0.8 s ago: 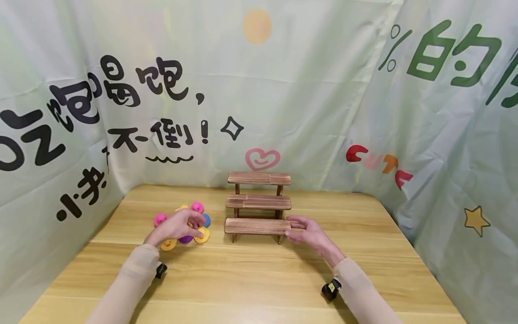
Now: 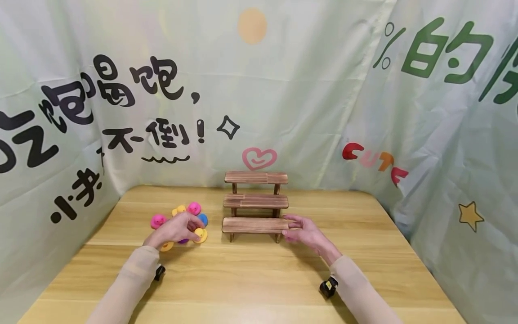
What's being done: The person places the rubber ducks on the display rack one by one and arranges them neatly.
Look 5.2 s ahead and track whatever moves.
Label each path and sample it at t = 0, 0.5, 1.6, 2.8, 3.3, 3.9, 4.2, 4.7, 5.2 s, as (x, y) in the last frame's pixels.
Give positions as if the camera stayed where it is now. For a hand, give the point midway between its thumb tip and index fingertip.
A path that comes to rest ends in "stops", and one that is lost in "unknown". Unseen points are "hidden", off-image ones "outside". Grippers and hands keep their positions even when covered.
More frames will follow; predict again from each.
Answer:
yellow rubber duck: (201, 235) (200, 235) (203, 223) (215, 199) (229, 192) (241, 182) (247, 178) (258, 175) (267, 172)
left hand: (206, 236) (206, 236) (207, 224) (220, 198) (231, 189) (246, 180) (251, 176) (264, 172) (273, 169)

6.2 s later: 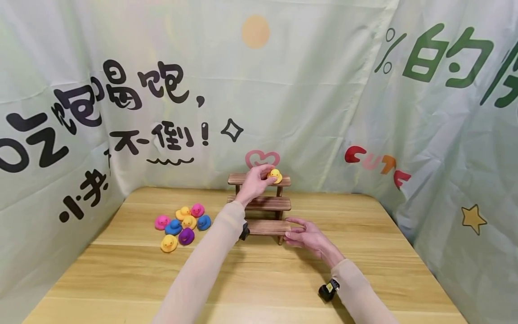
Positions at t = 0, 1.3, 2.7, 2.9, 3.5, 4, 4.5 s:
left hand: (281, 173) (278, 170) (251, 180) (247, 186) (231, 200) (219, 208) (205, 218)

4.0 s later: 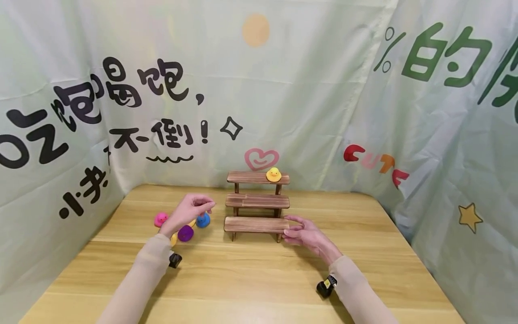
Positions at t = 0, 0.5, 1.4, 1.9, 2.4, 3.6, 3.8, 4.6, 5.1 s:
purple rubber duck: (185, 233) (185, 233) (185, 233) (187, 234) (189, 229) (202, 206) (205, 202) (218, 191) (226, 185)
left hand: (218, 206) (204, 215) (190, 234) (190, 236) (192, 231) (208, 208) (210, 204) (223, 190) (231, 183)

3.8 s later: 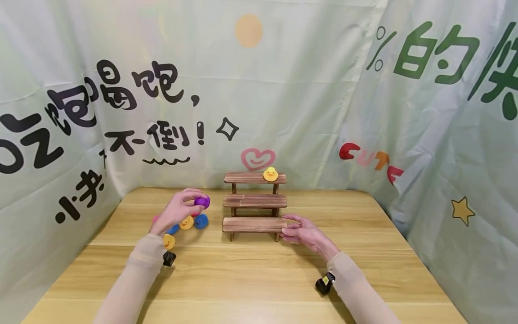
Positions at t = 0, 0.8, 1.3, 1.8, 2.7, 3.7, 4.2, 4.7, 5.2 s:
purple rubber duck: (202, 202) (215, 192) (223, 185) (232, 178) (246, 173) (253, 174) stops
left hand: (208, 205) (220, 191) (228, 183) (237, 177) (252, 171) (260, 171) (260, 171) (260, 171) (255, 167)

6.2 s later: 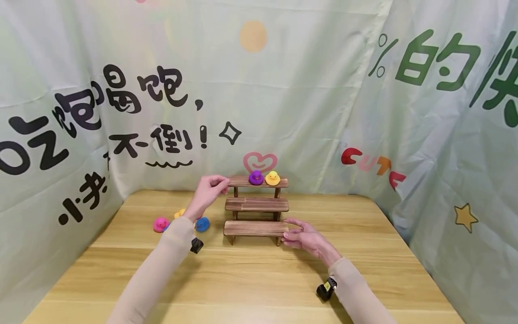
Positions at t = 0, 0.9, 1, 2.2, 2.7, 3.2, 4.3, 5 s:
yellow rubber duck: (167, 245) (167, 245) (167, 245) (167, 245) (168, 247) (168, 247) (176, 239) (188, 223)
left hand: (233, 182) (211, 204) (208, 207) (182, 236) (174, 246) (173, 250) (181, 243) (194, 224)

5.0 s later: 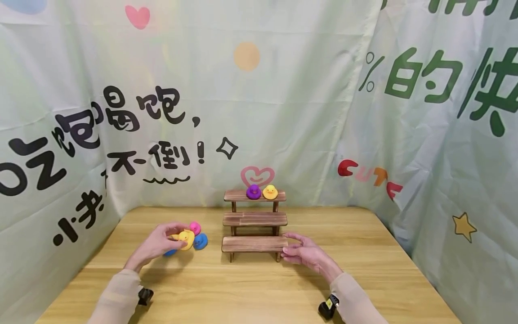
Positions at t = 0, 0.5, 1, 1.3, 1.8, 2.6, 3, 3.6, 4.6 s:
yellow rubber duck: (185, 238) (191, 227) (196, 219) (200, 217) (206, 214) (215, 206) (217, 202) (223, 196) (234, 191)
left hand: (191, 239) (197, 227) (202, 221) (205, 218) (211, 215) (219, 207) (221, 203) (229, 196) (240, 191)

